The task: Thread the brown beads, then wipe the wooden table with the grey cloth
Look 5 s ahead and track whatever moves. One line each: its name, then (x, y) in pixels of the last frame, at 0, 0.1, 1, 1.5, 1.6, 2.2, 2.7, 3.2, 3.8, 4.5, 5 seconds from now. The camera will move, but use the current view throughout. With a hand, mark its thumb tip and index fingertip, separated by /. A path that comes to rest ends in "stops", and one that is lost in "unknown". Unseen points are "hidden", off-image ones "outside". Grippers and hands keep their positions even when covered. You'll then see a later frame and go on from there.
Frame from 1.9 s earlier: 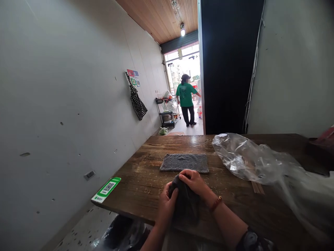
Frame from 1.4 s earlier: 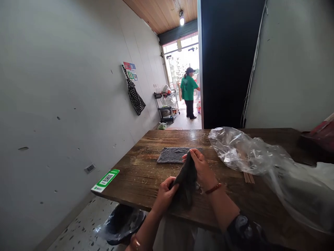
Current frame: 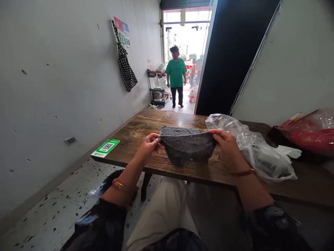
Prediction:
grey cloth: (188, 148) (187, 146) (181, 141) (179, 158) (179, 158) (182, 152) (181, 150) (181, 151) (162, 154) (188, 157) (187, 157)
left hand: (163, 138)/(160, 139) (162, 130)/(157, 130) (157, 123)/(153, 123) (155, 168)/(155, 169) (155, 168)/(156, 169) (160, 142)/(160, 143) (181, 152)/(181, 143) (180, 156)/(179, 145) (160, 158)/(161, 148) (187, 161)/(186, 150) (183, 159)/(183, 148)
right hand: (212, 134)/(209, 132) (213, 131)/(210, 129) (209, 126)/(207, 123) (205, 174)/(200, 167) (204, 175)/(200, 167) (206, 148)/(203, 142) (185, 155)/(183, 144) (180, 162)/(180, 151) (160, 170)/(162, 155) (198, 164)/(194, 156) (194, 166)/(191, 156)

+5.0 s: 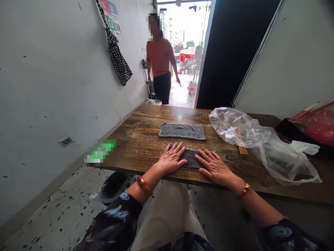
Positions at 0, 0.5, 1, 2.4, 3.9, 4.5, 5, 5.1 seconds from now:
grey cloth: (192, 158) (179, 145) (184, 145) (185, 169) (183, 136) (190, 163) (151, 167) (148, 163)
grey cloth: (182, 131) (182, 131) (184, 130) (186, 146) (182, 123) (191, 142) (152, 145) (148, 142)
left hand: (187, 161)/(186, 148) (173, 147)/(172, 137) (173, 132)/(174, 128) (179, 155)/(176, 144) (179, 128)/(176, 123) (184, 153)/(182, 143) (146, 156)/(146, 146) (142, 152)/(142, 143)
right hand: (199, 169)/(195, 157) (185, 152)/(183, 142) (196, 131)/(196, 124) (190, 160)/(190, 149) (187, 131)/(188, 125) (197, 157)/(196, 147) (156, 162)/(158, 149) (150, 157)/(152, 146)

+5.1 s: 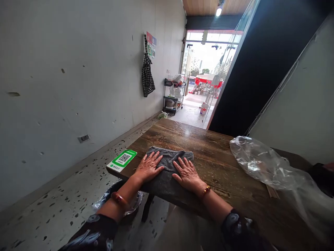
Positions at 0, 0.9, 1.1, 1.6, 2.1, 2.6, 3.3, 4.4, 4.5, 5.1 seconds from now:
grey cloth: (167, 181) (199, 172) (209, 181) (216, 188) (216, 189) (200, 181) (195, 178) (205, 183) stops
grey cloth: (170, 158) (200, 154) (210, 161) (215, 166) stops
left hand: (164, 167)/(163, 157) (197, 160)/(193, 151) (207, 169)/(203, 158) (194, 169)/(195, 160) (194, 189)/(195, 176) (184, 175)/(184, 165) (184, 178)/(188, 171) (204, 193)/(200, 175) (199, 194)/(195, 174) (210, 188)/(210, 175)
right hand: (172, 175)/(174, 162) (206, 166)/(206, 157) (217, 175)/(217, 165) (247, 202)/(246, 189) (249, 207)/(248, 207) (213, 174)/(213, 169) (204, 190)/(200, 187) (212, 198)/(209, 192) (212, 198)/(209, 192) (234, 184)/(231, 177)

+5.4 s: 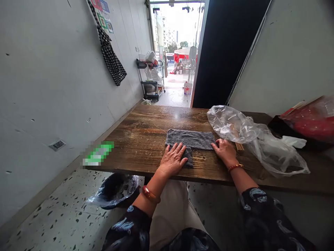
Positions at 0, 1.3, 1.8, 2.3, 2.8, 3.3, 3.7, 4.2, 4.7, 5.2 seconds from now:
grey cloth: (181, 157) (178, 154) (179, 154) (180, 169) (178, 134) (177, 135) (176, 136) (181, 148) (192, 153) (177, 137)
grey cloth: (192, 139) (174, 138) (174, 138) (174, 138) (174, 138) (170, 132) (170, 133) (173, 145) (182, 151) (169, 134)
left hand: (187, 159)/(186, 147) (185, 159)/(183, 148) (173, 152)/(171, 143) (171, 163)/(174, 161) (169, 125)/(167, 121) (191, 133)/(188, 126) (190, 134)/(186, 128) (198, 148)/(192, 138) (211, 159)/(207, 146) (192, 136)/(188, 130)
right hand: (213, 144)/(215, 143) (187, 147)/(185, 144) (189, 156)/(186, 153) (191, 161)/(188, 158) (189, 132)/(190, 124) (200, 135)/(200, 132) (199, 136)/(199, 130) (203, 135)/(201, 130) (206, 136)/(204, 132) (201, 136)/(200, 133)

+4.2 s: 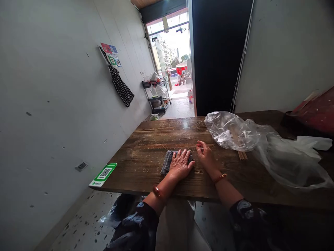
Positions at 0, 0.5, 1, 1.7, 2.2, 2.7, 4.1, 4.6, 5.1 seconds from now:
grey cloth: (177, 163) (187, 169) (175, 151) (175, 151) (182, 155) (181, 154) (200, 154) (232, 176) (208, 174)
grey cloth: (168, 161) (177, 166) (166, 150) (168, 149) (173, 149) (172, 150) (192, 149) (223, 168) (200, 165)
left hand: (194, 162)/(190, 151) (207, 174)/(204, 160) (189, 149)/(186, 142) (191, 150)/(188, 143) (160, 133)/(165, 133) (154, 135)/(160, 135) (172, 138)/(176, 143) (177, 141)/(178, 147) (179, 144)/(181, 146)
right hand: (198, 147)/(197, 142) (201, 148)/(201, 143) (197, 149)/(197, 145) (194, 149)/(193, 145) (196, 147)/(197, 143) (171, 166)/(167, 155) (189, 161)/(188, 151) (226, 188)/(222, 173) (190, 184)/(192, 168)

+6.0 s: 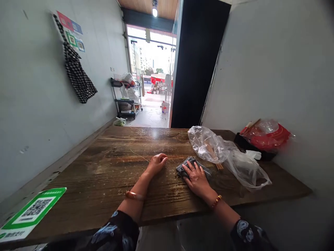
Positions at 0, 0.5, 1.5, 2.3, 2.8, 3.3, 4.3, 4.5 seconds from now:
grey cloth: (192, 169) (180, 151) (183, 158) (183, 158) (183, 158) (180, 155) (201, 179) (190, 188)
grey cloth: (187, 164) (176, 147) (178, 152) (178, 152) (178, 152) (175, 150) (195, 172) (183, 180)
clear plastic bag: (228, 155) (228, 155) (226, 148) (236, 155) (230, 155) stops
right hand: (186, 178)/(183, 166) (173, 156)/(171, 149) (212, 152)/(209, 150) (240, 149)/(241, 152) unknown

